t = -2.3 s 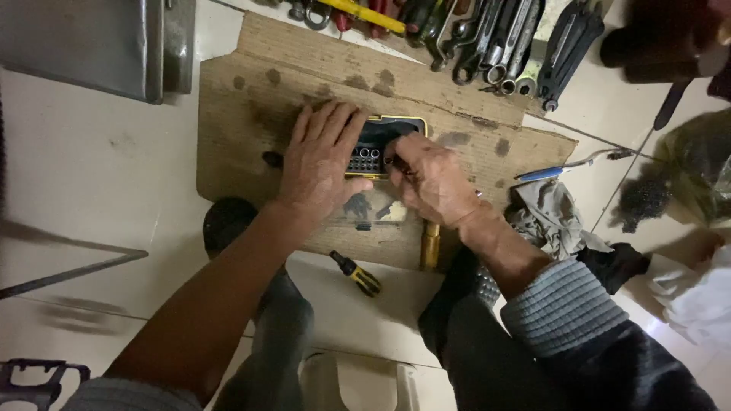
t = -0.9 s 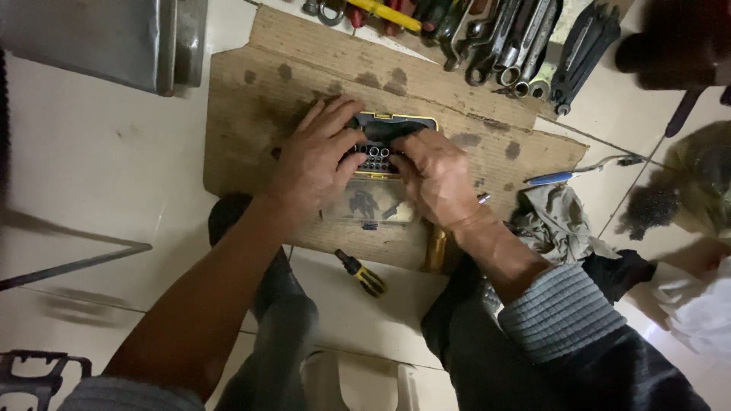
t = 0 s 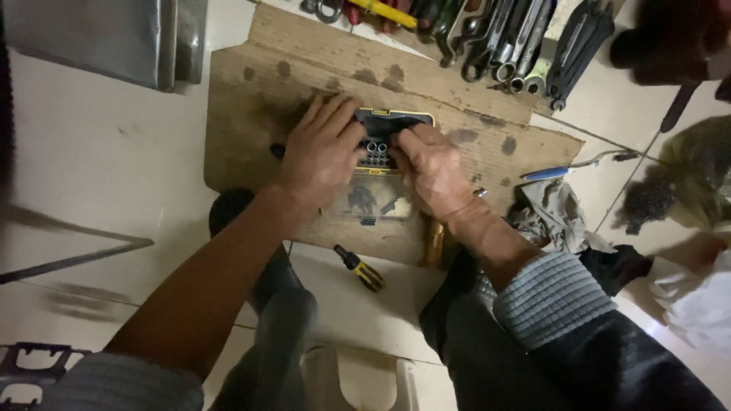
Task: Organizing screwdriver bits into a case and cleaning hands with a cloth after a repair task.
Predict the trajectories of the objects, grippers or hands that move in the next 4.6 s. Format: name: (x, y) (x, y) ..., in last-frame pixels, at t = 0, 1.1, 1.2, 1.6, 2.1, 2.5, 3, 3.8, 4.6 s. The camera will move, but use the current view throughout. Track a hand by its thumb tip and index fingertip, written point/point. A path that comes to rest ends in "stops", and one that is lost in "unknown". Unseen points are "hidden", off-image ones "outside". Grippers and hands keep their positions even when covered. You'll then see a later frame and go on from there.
short chrome socket: hidden (407, 172) (409, 172) hidden hidden hidden hidden hidden (447, 147)
left hand: (369, 155)/(360, 134) (379, 154)/(373, 138) (380, 152)/(375, 136) (377, 152)/(375, 129) (373, 167)/(370, 105) (371, 174)/(371, 107) (372, 175)/(370, 106) (372, 173)/(369, 105) (370, 179)/(352, 94)
right hand: (392, 150)/(397, 151) (399, 178)/(404, 166) (401, 179)/(405, 168) (435, 145)/(443, 134) (436, 156)/(449, 139) (386, 168)/(389, 138) (383, 152)/(393, 154) (399, 160)/(390, 158) (463, 174)/(468, 171)

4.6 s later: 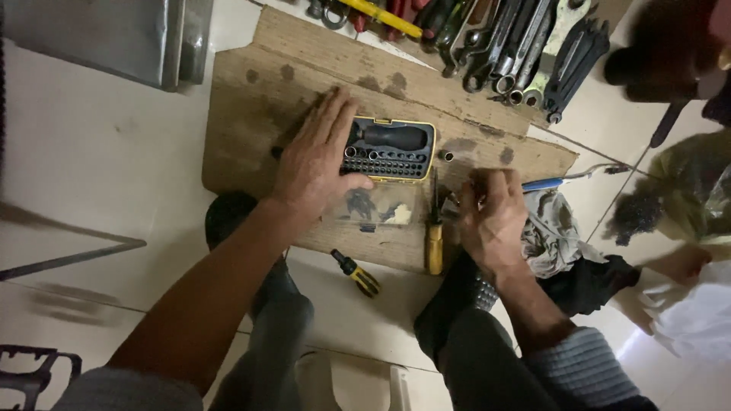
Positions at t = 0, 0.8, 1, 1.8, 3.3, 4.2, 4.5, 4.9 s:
short chrome socket: (447, 155) (447, 155) (447, 155) (447, 155) (453, 151) (387, 161) hidden hidden
left hand: (371, 185)/(357, 100) (369, 182)/(349, 107) (367, 182)/(349, 106) (370, 183)/(350, 106) (374, 184)/(349, 106) (364, 171)/(350, 113) (354, 152)/(348, 141) (360, 148)/(348, 140)
right hand: (463, 182)/(468, 179) (371, 158)/(372, 151) (370, 157)/(376, 154) (387, 176)/(386, 155) (444, 160)/(448, 145) (385, 166)/(385, 154) (392, 176)/(389, 165) (386, 178)/(380, 169)

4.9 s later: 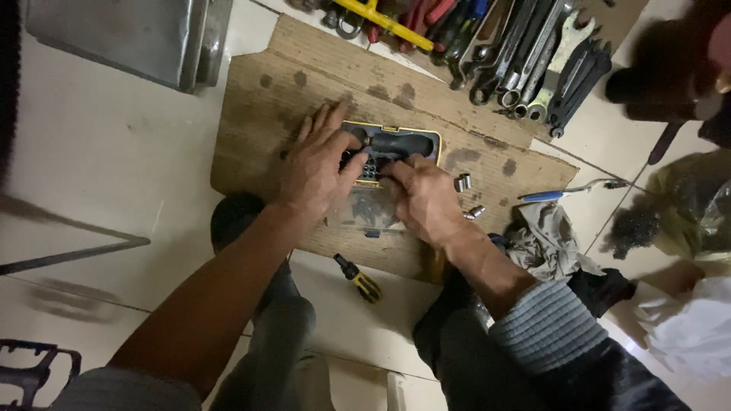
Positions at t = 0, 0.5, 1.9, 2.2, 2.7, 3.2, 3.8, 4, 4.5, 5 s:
slim chrome socket: (458, 184) (458, 184) (462, 162) (459, 169) stops
left hand: (367, 154)/(356, 146) (355, 170)/(352, 142) (356, 169)/(353, 144) (358, 167)/(356, 134) (353, 168)/(349, 115) (353, 163)/(348, 115) (367, 158)/(348, 116) (359, 151)/(346, 114) (355, 144)/(348, 108) (368, 157)/(350, 112)
right hand: (391, 185)/(385, 175) (363, 168)/(370, 154) (452, 170)/(461, 171) (452, 172)/(466, 174) (373, 168)/(376, 161) (369, 166)/(372, 155) (374, 158)/(370, 151) (372, 159)/(368, 152) (375, 157)/(372, 158) (377, 158)/(375, 157)

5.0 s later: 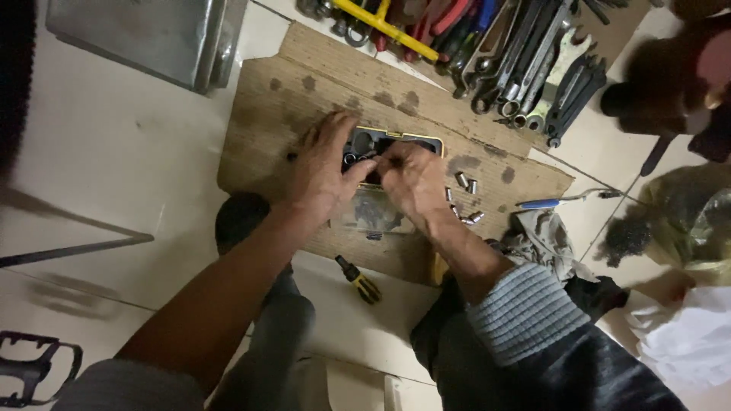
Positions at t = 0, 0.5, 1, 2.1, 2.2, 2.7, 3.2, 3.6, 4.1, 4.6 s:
chrome socket: (473, 186) hidden hidden (463, 202) (462, 204) (444, 206) (435, 198) (444, 197) (422, 184) (391, 163)
left hand: (373, 160)/(357, 115) (377, 162)/(355, 126) (384, 162)/(359, 115) (462, 219)/(463, 191) (462, 210)/(460, 193) (438, 195)/(446, 198) (429, 196)/(431, 193) (438, 201)/(437, 198) (405, 192)/(401, 181) (364, 174)/(357, 159)
right hand: (382, 160)/(379, 159) (485, 162)/(489, 152) (457, 186)/(464, 175) (464, 209)/(473, 194) (455, 213)/(466, 197) (439, 210)/(448, 194) (440, 206)/(438, 188) (453, 199)/(436, 192) (427, 189)/(424, 181) (387, 168)/(390, 160)

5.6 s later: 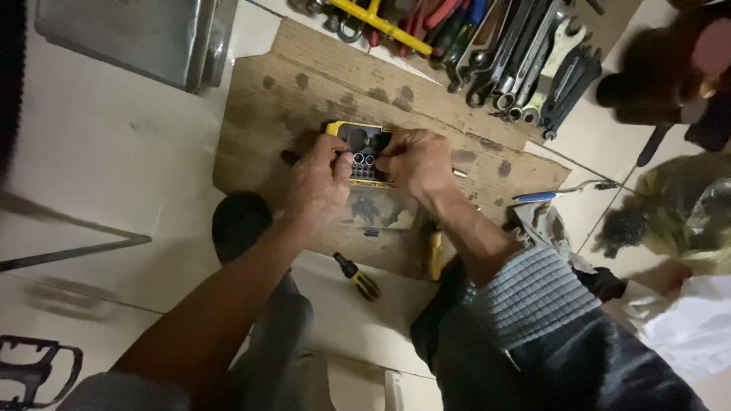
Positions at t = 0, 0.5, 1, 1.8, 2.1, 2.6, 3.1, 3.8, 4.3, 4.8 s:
slim chrome socket: (459, 172) (459, 172) (459, 172) (459, 172) (459, 172) (459, 172) (459, 172) (463, 165) (432, 200) (433, 191)
left hand: (348, 157)/(344, 150) (353, 160)/(347, 151) (354, 160)/(346, 149) (352, 161)/(347, 150) (352, 160)/(345, 149) (352, 161)/(345, 149) (352, 159)/(345, 149) (350, 157)/(344, 148) (432, 200)/(430, 189) (427, 192)/(431, 192)
right hand: (378, 159)/(380, 151) (456, 174)/(463, 165) (439, 198)/(454, 188) (447, 192)/(449, 179) (454, 194)/(463, 184) (480, 210)/(483, 193) (448, 215)/(462, 206) (463, 173)/(467, 165) (431, 204)/(432, 193) (443, 207)/(447, 183)

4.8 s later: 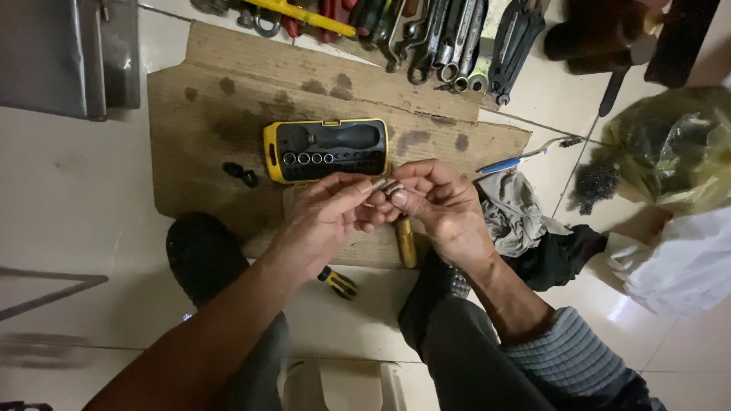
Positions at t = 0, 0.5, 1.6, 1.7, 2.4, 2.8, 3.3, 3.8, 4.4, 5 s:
slim chrome socket: (379, 183) (379, 193) (381, 185) (382, 186) (377, 189) (378, 193) (377, 193) (376, 193) (344, 192) (329, 170)
small chrome socket: (393, 188) (395, 195) (404, 194) (402, 193) (388, 189) (389, 188) (388, 189) (388, 191) (409, 179) (426, 170)
left hand: (373, 184)/(378, 183) (375, 198)/(378, 185) (374, 192)/(376, 181) (377, 194)/(378, 183) (383, 199)/(382, 176) (383, 193)/(383, 176) (379, 197)/(384, 178) (378, 197)/(382, 179) (352, 201)/(347, 186) (333, 179)/(334, 165)
right hand: (392, 198)/(393, 172) (381, 202)/(394, 162) (414, 182)/(402, 182) (412, 183)/(401, 181) (390, 200)/(394, 177) (382, 203)/(386, 183) (378, 202)/(383, 182) (376, 202)/(385, 183) (415, 161)/(417, 146) (416, 174)/(422, 165)

